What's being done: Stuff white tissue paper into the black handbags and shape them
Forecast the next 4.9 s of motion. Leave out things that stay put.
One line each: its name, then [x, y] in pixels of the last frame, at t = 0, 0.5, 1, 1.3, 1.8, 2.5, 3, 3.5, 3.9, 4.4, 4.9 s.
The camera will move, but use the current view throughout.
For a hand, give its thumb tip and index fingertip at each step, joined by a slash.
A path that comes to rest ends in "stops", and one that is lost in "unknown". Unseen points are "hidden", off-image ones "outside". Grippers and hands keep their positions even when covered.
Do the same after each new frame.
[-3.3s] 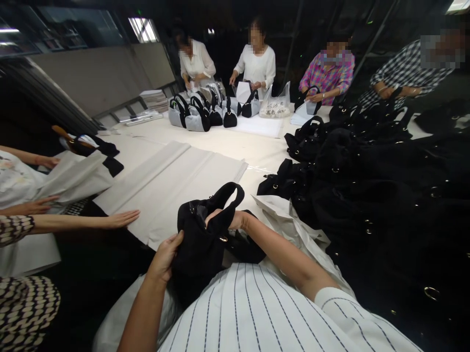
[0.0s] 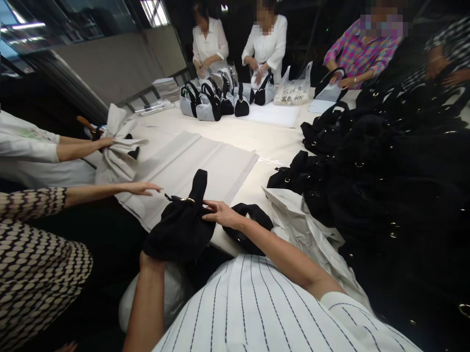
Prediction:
black handbag with gold rings: [181, 231] [168, 220] [158, 212] [159, 210] [163, 206] [172, 214] [178, 225] [183, 216] [176, 213] [163, 269] [130, 292]
right hand: [202, 220]/[194, 203] [204, 211]/[200, 197] [201, 197]/[204, 191] [206, 194]/[209, 189] [211, 192]/[209, 187] [209, 193]/[211, 189] [204, 197]/[204, 197] [202, 204]/[202, 201] [193, 218]/[194, 216] [190, 244]/[183, 230] [205, 227]/[203, 227]

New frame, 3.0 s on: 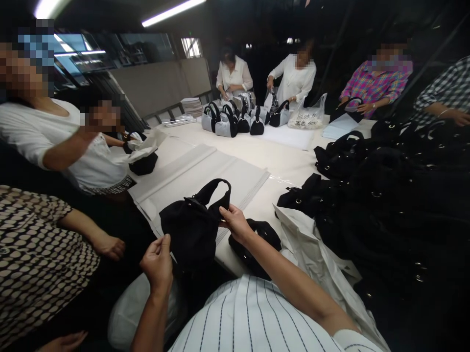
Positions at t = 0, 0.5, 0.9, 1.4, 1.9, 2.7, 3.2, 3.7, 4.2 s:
black handbag with gold rings: [191, 231] [198, 222] [194, 218] [175, 273] [139, 292] [99, 297] [102, 295] [111, 290] [103, 279]
left hand: [169, 235]/[166, 236] [171, 232]/[155, 225] [205, 224]/[199, 213] [116, 230]/[135, 239] [57, 251]/[87, 246] outside outside outside [47, 270]/[46, 289]
right hand: [220, 207]/[219, 207] [217, 214]/[217, 210] [208, 226]/[208, 224] [203, 252]/[197, 237] [217, 237]/[215, 237] [229, 231]/[226, 231] stops

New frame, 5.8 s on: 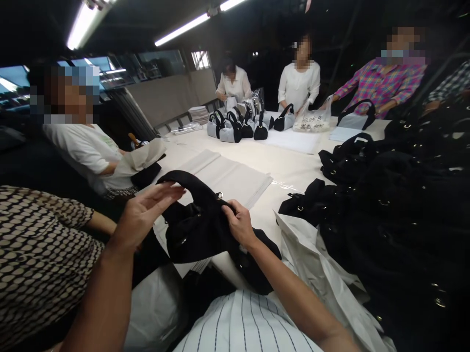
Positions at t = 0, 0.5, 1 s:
left hand: [171, 200]/[172, 188] [175, 213]/[177, 206] [175, 199]/[171, 197]
right hand: [222, 207]/[220, 212] [230, 202]/[229, 207] [237, 199]/[236, 206]

